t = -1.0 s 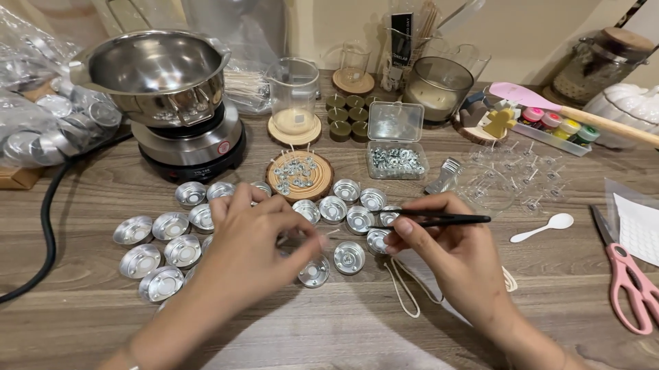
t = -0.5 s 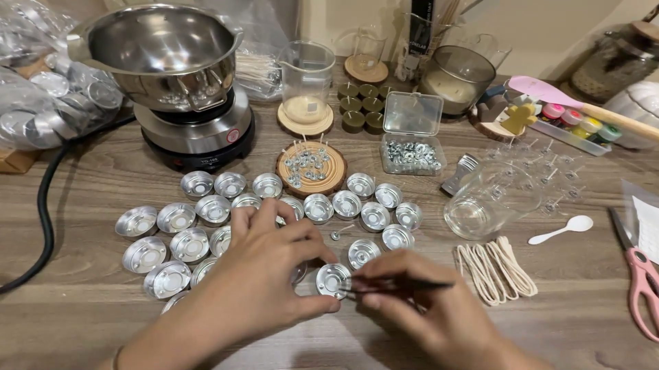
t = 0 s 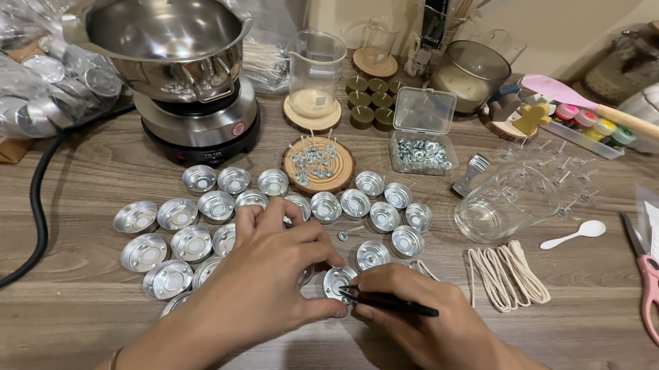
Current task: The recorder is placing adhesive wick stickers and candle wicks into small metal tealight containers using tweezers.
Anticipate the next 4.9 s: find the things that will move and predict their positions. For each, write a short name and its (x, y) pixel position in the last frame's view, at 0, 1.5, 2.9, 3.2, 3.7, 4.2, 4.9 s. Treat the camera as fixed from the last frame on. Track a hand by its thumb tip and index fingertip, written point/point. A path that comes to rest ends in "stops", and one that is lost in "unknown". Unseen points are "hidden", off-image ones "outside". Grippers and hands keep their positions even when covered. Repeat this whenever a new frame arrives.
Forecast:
black tweezers: (389, 301) (387, 295) (521, 261) (510, 292) (535, 270) (489, 249) (511, 240)
small white sticker backing: hidden hidden hidden hidden (469, 270) (462, 261) (454, 250)
left hand: (340, 320)/(335, 267) (335, 320)/(332, 268) (339, 316)/(339, 249) (340, 307)/(340, 248) (336, 255)/(329, 232) (327, 241)/(322, 226) (356, 298)/(351, 247)
right hand: (362, 318)/(361, 291) (359, 310)/(359, 288) (484, 272)/(482, 250) (480, 292)/(491, 274) (498, 273)/(505, 253) (463, 257)/(461, 241) (488, 252)/(489, 235)

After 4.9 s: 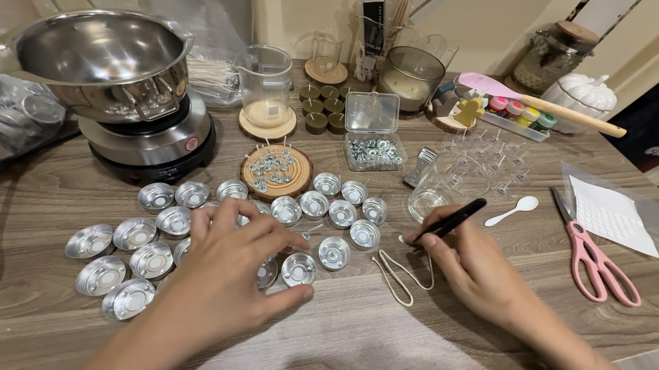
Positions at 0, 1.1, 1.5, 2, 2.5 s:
black tweezers: (448, 223) (420, 242) (413, 252) (420, 257) (350, 340)
metal tealight cup: (299, 269) (299, 269) (299, 269) (299, 269) (313, 293)
short wick with metal base: (307, 233) (302, 238) (300, 271) (301, 280) (311, 286)
left hand: (308, 295)/(301, 247) (296, 252)/(291, 236) (293, 283)/(293, 264) (300, 286)/(297, 271) (309, 292)/(303, 281)
right hand: (429, 237)/(430, 221) (388, 260)/(391, 235) (379, 271)/(383, 246) (386, 275)/(392, 248) (353, 321)/(331, 299)

